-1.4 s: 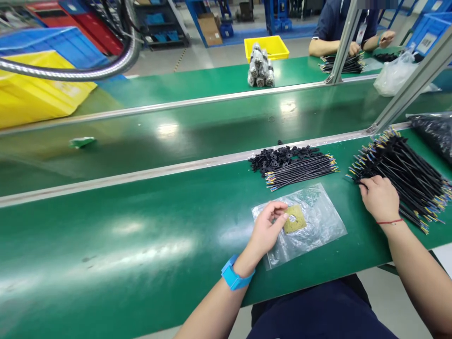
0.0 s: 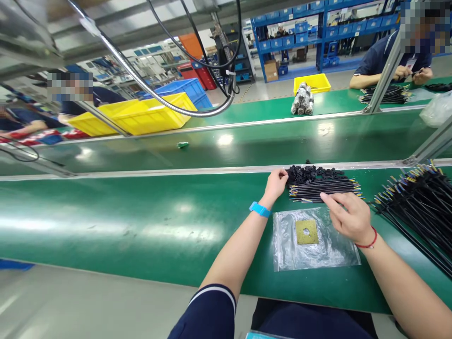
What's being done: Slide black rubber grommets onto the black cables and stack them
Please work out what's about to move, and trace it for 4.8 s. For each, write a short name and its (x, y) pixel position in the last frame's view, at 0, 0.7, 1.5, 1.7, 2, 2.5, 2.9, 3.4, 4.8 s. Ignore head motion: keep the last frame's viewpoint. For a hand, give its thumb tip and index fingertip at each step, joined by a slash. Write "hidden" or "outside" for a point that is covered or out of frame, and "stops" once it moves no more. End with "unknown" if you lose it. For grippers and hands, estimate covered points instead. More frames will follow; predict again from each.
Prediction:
black cable with coloured wire ends: (346, 202) (352, 241) (339, 229) (334, 237) (334, 234) (333, 240) (423, 228) hidden hidden
black rubber grommet: hidden (293, 202) (302, 215) (305, 218) (309, 222) (316, 232) hidden hidden hidden
left hand: (287, 178)/(287, 177) (294, 205)/(293, 200) (302, 216)/(306, 211) (306, 219)/(308, 213) (310, 225)/(308, 223) (313, 235)/(322, 227) (297, 212)/(296, 202) (280, 189)/(281, 186) (278, 197)/(282, 192)
right hand: (332, 204)/(317, 194) (329, 228)/(319, 224) (326, 226)/(320, 221) (321, 230)/(314, 224) (321, 230)/(318, 232) (318, 236)/(323, 251) (394, 206)/(397, 205) (323, 203)/(319, 198) (335, 229)/(323, 221)

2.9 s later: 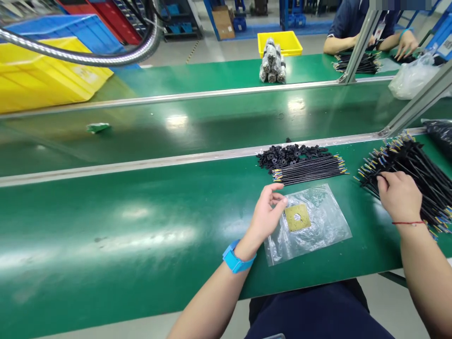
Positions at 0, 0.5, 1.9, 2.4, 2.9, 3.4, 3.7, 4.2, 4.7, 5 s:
black cable with coloured wire ends: hidden hidden (346, 215) (350, 224) (339, 225) (330, 220) (328, 226) (330, 232) (332, 226) (339, 232)
black rubber grommet: hidden hidden (259, 181) (288, 199) (290, 206) (297, 210) (303, 219) (311, 227) (307, 216) (315, 221)
left hand: (286, 199)/(283, 188) (261, 176)/(262, 173) (259, 184)/(263, 178) (290, 201)/(292, 197) (293, 206)/(297, 201) (300, 213)/(297, 208) (302, 222)/(304, 219) (308, 230)/(314, 229) (311, 225)/(306, 219) (312, 228)/(310, 216)
right hand: (376, 179)/(376, 177) (310, 184)/(305, 180) (325, 209)/(312, 203) (322, 212)/(312, 209) (324, 218)/(311, 212) (316, 217)/(310, 212) (315, 224)/(315, 235) (314, 226)/(319, 241) (316, 225)/(311, 225) (324, 222)/(322, 232)

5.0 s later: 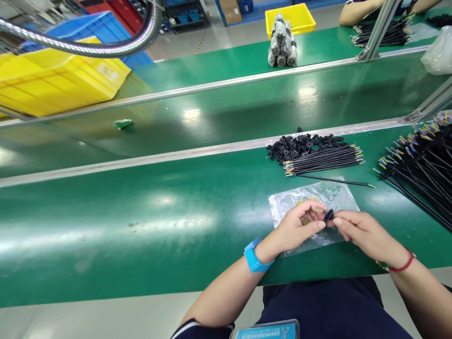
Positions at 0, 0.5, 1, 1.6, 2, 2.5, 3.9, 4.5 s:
black cable with coloured wire ends: (357, 229) (416, 196) (419, 207) (419, 207) (419, 207) (419, 207) hidden hidden
black rubber grommet: (329, 216) (394, 182) (388, 193) (388, 193) (388, 193) (388, 193) hidden hidden
black cable with coloured wire ends: (334, 181) (334, 181) (332, 181) (368, 210) (357, 217) (347, 221) (429, 202) hidden
black rubber grommet: hidden hidden (271, 153) (291, 180) (308, 198) (312, 203) hidden hidden
left hand: (327, 223)/(324, 210) (272, 174)/(273, 172) (275, 157)/(273, 156) (294, 183)/(294, 177) (309, 200)/(311, 197) (316, 206)/(314, 201) (274, 164)/(276, 160) (280, 167)/(283, 164)
right hand: (340, 217)/(337, 226) (379, 179)/(380, 176) (310, 181)/(309, 184) (330, 206)/(324, 208) (334, 209)/(325, 209) (328, 214)/(318, 209) (396, 188)/(397, 182) (314, 173)/(313, 172)

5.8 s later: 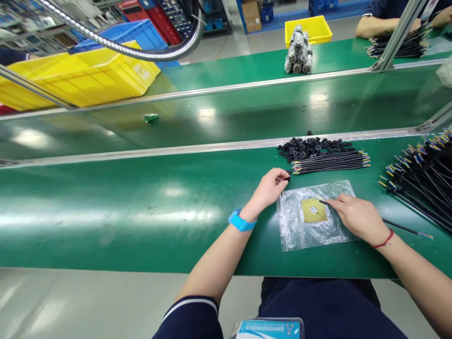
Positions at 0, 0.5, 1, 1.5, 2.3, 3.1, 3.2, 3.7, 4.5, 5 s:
black cable with coloured wire ends: (376, 218) (364, 220) (366, 226) (352, 234) (430, 207) hidden hidden hidden hidden hidden
black rubber grommet: (287, 178) (313, 198) (318, 211) (323, 227) hidden hidden hidden hidden hidden hidden
black cable with coloured wire ends: hidden hidden hidden hidden hidden (334, 173) (343, 185) (362, 216) (359, 221) (354, 226)
black rubber grommet: hidden (289, 172) (289, 172) (289, 172) (289, 172) (286, 172) (286, 175) (284, 180) (311, 204) (316, 208)
left hand: (286, 183)/(289, 180) (314, 201)/(310, 196) (320, 218)/(315, 214) (323, 228)/(326, 232) (301, 194)/(299, 188) (286, 175)/(288, 174) (285, 178)/(288, 179) (284, 183)/(288, 181) (313, 206)/(312, 201) (318, 211)/(314, 206)
right hand: (338, 206)/(329, 203) (344, 211)/(330, 207) (334, 220)/(331, 223) (327, 226)/(328, 241) (402, 186)/(403, 181) (321, 177)/(318, 175) (331, 186)/(320, 180) (338, 206)/(328, 203) (343, 216)/(328, 211) (334, 222)/(325, 215)

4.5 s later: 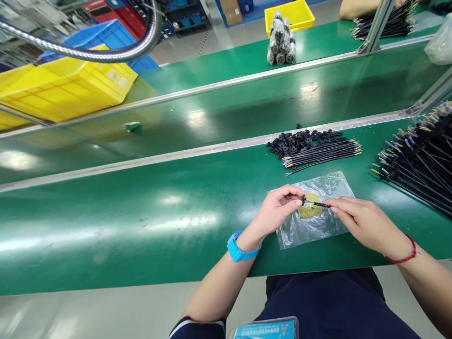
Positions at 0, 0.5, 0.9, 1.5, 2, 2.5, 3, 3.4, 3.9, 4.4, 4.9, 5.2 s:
black cable with coloured wire ends: (353, 212) (348, 218) (348, 220) (354, 225) (433, 186) hidden hidden hidden hidden hidden hidden hidden
black rubber grommet: (303, 200) (308, 203) (309, 206) (322, 213) hidden hidden hidden hidden hidden hidden hidden hidden
black cable with coloured wire ends: (320, 164) (320, 164) (320, 164) (320, 164) (320, 164) (322, 165) (328, 172) (346, 183) (356, 206) (368, 200) (371, 201) (374, 194)
left hand: (304, 202)/(304, 197) (311, 206)/(307, 201) (311, 210)/(309, 207) (312, 221)/(315, 201) (296, 200)/(294, 193) (269, 183)/(269, 181) (272, 158)/(273, 150) (272, 154)/(275, 148) (272, 158)/(275, 154) (282, 135)/(285, 132) (283, 132)/(285, 129) (302, 122)/(302, 120)
right hand: (337, 208)/(321, 205) (328, 215)/(319, 209) (326, 214)/(320, 215) (331, 217)/(326, 217) (405, 164)/(404, 161) (311, 169)/(309, 168) (319, 173)/(314, 172) (338, 183)/(322, 175) (335, 199)/(326, 194) (343, 190)/(335, 184) (339, 193)/(331, 188) (342, 186)/(331, 181)

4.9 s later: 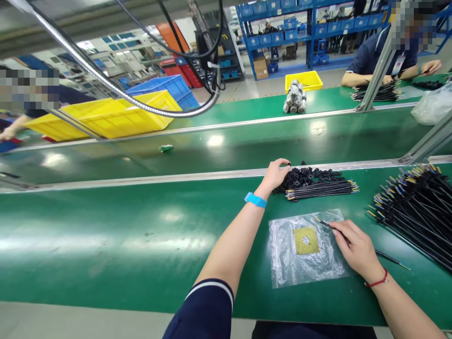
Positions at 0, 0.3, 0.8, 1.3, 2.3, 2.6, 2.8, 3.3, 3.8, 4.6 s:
black cable with coloured wire ends: (364, 244) (368, 237) (371, 235) (359, 248) (345, 256) (347, 249) (349, 250) (347, 247) (347, 246) (344, 257)
black rubber grommet: (303, 162) (304, 157) (298, 155) (273, 185) (300, 226) (302, 232) (303, 232) (304, 235) (306, 242) (308, 238)
left hand: (289, 168)/(291, 165) (307, 159)/(306, 158) (302, 158)/(300, 158) (277, 188)/(276, 187) (300, 229)/(304, 222) (303, 234)/(308, 227) (304, 234)/(308, 228) (307, 237)/(309, 233) (307, 243)/(310, 240) (311, 244)/(305, 238)
right hand: (337, 232)/(329, 225) (339, 225)/(330, 218) (338, 224)/(328, 219) (328, 238)/(317, 232) (329, 248)/(318, 239) (331, 242)/(322, 234) (331, 243)/(323, 234) (333, 243)/(323, 233) (333, 246)/(322, 236) (324, 250)/(320, 248)

